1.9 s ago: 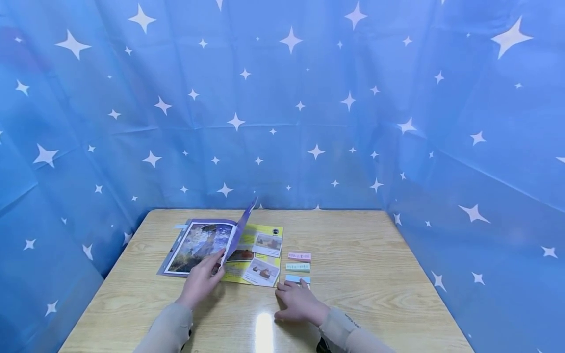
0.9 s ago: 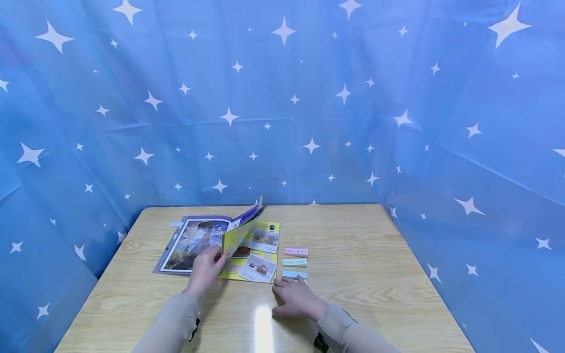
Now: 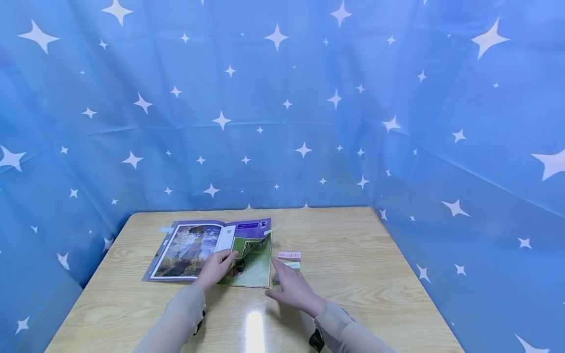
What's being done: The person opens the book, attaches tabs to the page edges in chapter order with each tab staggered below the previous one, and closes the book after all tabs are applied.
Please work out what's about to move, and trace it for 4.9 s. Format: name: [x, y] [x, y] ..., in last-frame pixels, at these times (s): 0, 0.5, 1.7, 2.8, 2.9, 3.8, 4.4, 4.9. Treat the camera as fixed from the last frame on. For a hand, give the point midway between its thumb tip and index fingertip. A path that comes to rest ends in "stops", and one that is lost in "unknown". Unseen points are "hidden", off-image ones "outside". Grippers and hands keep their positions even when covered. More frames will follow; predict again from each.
left hand: [239, 260] [242, 260] [220, 245] [168, 259] [167, 260] [163, 276] stops
right hand: [276, 275] [272, 282] [263, 295] unknown

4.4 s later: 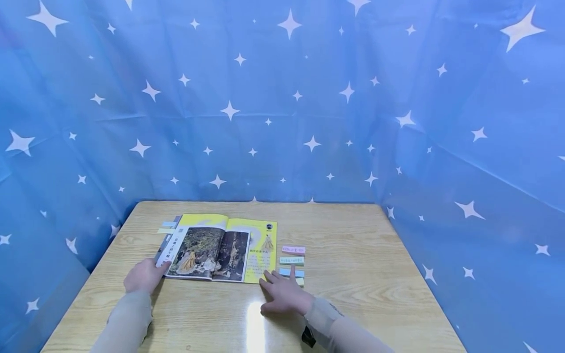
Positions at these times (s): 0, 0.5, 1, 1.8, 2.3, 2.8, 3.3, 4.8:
left hand: [170, 270] [169, 270] [206, 245] [235, 256] [235, 257] [234, 262] [217, 251] [212, 251]
right hand: [266, 297] [256, 306] [256, 308] [257, 309] [251, 307] [243, 305] [244, 304] [232, 233]

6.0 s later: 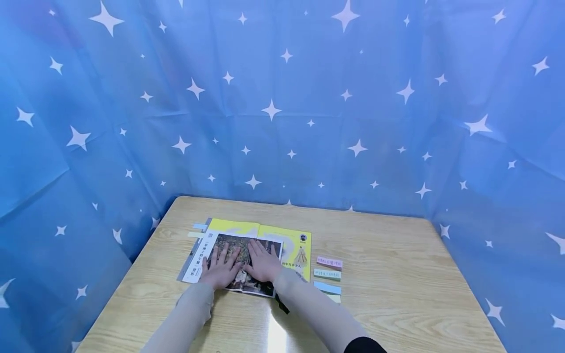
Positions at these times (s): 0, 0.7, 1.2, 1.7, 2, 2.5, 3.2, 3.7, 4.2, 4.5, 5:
pink sticky note pad: [329, 263] [329, 263] [329, 263] [329, 263] [329, 263] [329, 263] [325, 263] [325, 263] [326, 260] [325, 257] [312, 255]
pink labeled sticky tab: [329, 262] [329, 262] [329, 262] [329, 262] [329, 262] [329, 262] [325, 262] [325, 262] [326, 259] [325, 255] [312, 254]
left hand: [246, 255] [247, 257] [247, 259] [247, 259] [248, 260] [248, 259] [286, 259] [307, 269] [306, 268] [307, 265] [310, 257]

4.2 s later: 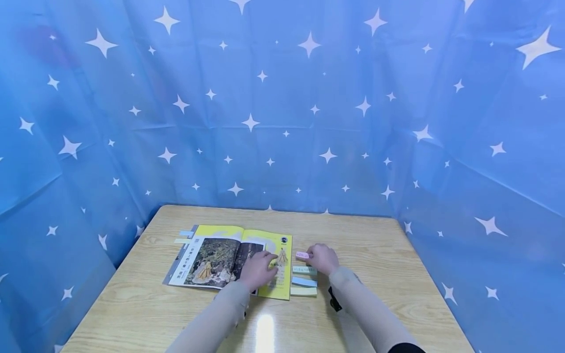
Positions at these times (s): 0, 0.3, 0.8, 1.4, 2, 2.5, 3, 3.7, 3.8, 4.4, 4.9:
pink sticky note pad: [304, 256] [302, 252] [290, 250] [281, 254] stops
pink labeled sticky tab: [304, 255] [302, 251] [290, 249] [281, 253] [282, 257] [284, 256] [284, 256] [286, 255] [285, 256] [288, 255] [293, 255]
left hand: [285, 263] [286, 260] [289, 252] [288, 256] [289, 262] stops
right hand: [312, 259] [310, 255] [299, 253] [290, 255] [291, 258] [293, 259] [293, 258] [291, 257] [291, 257] [294, 258] [299, 257]

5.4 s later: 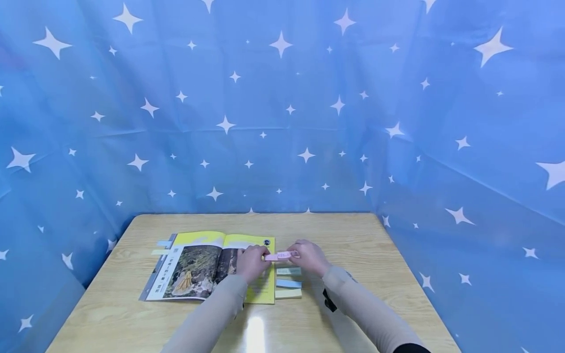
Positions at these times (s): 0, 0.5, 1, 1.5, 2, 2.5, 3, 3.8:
pink sticky note pad: [274, 258] [284, 261] [289, 261] stops
pink labeled sticky tab: [287, 255] [295, 254] [302, 255] [302, 256] [299, 255] [292, 249] [286, 246] [281, 246]
left hand: [278, 261] [287, 262] [290, 264] [290, 264] [273, 253] [244, 252] [239, 259] [240, 261]
right hand: [296, 256] [305, 255] [313, 257] [314, 259] [310, 257] [303, 252] [293, 246] [286, 245]

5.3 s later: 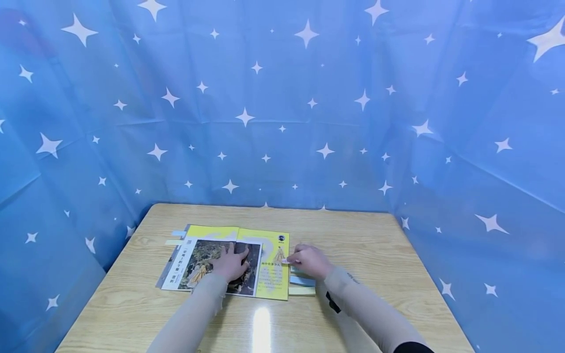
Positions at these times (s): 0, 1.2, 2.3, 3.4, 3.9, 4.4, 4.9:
right hand: [295, 263] [294, 264] [292, 265] [284, 282] [284, 277] [280, 286] [277, 290]

